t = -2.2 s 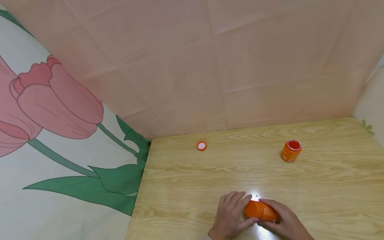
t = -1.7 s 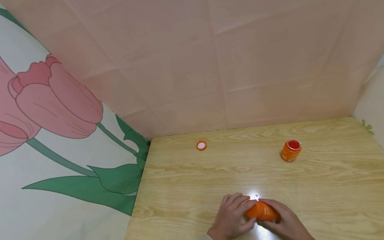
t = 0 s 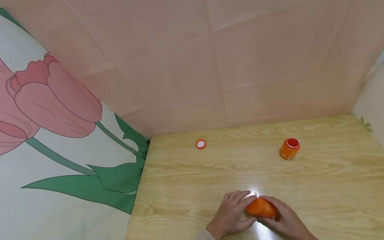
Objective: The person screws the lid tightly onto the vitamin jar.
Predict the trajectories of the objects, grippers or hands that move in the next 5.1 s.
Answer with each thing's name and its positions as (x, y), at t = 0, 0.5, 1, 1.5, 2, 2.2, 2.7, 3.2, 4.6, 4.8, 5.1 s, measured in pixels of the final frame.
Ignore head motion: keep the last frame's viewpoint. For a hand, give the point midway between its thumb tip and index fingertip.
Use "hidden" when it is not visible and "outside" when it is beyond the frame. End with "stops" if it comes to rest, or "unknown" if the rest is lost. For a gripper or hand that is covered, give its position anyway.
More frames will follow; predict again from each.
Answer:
large orange vitamin jar with lid: (262, 209) (267, 206) (277, 203) (289, 202) (304, 200) (313, 200) (332, 199) (347, 197) (357, 196) stops
left hand: (263, 209) (263, 208) (258, 205) (251, 200) (243, 194) (239, 192) (234, 188) (230, 186) (227, 185) stops
right hand: (266, 208) (271, 208) (282, 205) (294, 202) (310, 200) (317, 199) (329, 199) (340, 198) (372, 184) (364, 178) (348, 173)

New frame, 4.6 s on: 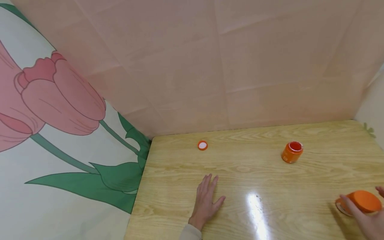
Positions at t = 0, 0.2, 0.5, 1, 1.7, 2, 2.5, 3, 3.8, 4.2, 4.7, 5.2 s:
left hand: (228, 187) (228, 187) (227, 184) (224, 178) (219, 164) (219, 161) (217, 157) (214, 152) (211, 146) stops
right hand: (375, 189) (367, 183) (351, 177) (331, 171) (313, 161) (309, 158) (303, 153) (302, 150) (299, 146) stops

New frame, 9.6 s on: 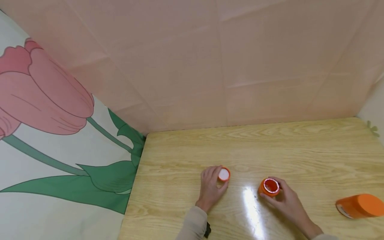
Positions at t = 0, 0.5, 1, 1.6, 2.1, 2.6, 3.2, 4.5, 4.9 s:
small orange vitamin jar: (269, 188) (267, 191) (265, 193) (264, 196) (264, 197) (264, 198) (262, 198) (260, 199) (258, 199)
small orange lid with white liner: (224, 174) (226, 178) (229, 181) (230, 185) (233, 187) (237, 189) (242, 193) (245, 195) (245, 196)
left hand: (232, 174) (235, 178) (238, 181) (239, 185) (243, 187) (246, 190) (252, 194) (254, 196) (258, 197)
right hand: (273, 188) (270, 190) (268, 193) (267, 196) (267, 198) (266, 199) (266, 200) (260, 199) (258, 199)

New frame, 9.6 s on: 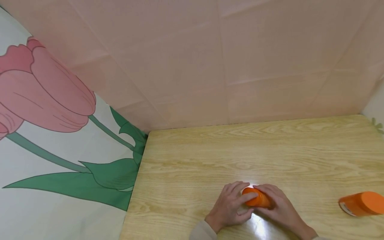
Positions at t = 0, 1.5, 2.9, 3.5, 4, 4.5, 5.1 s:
small orange lid with white liner: (250, 197) (248, 197) (249, 198) (250, 198) (250, 197) (253, 198) (262, 196)

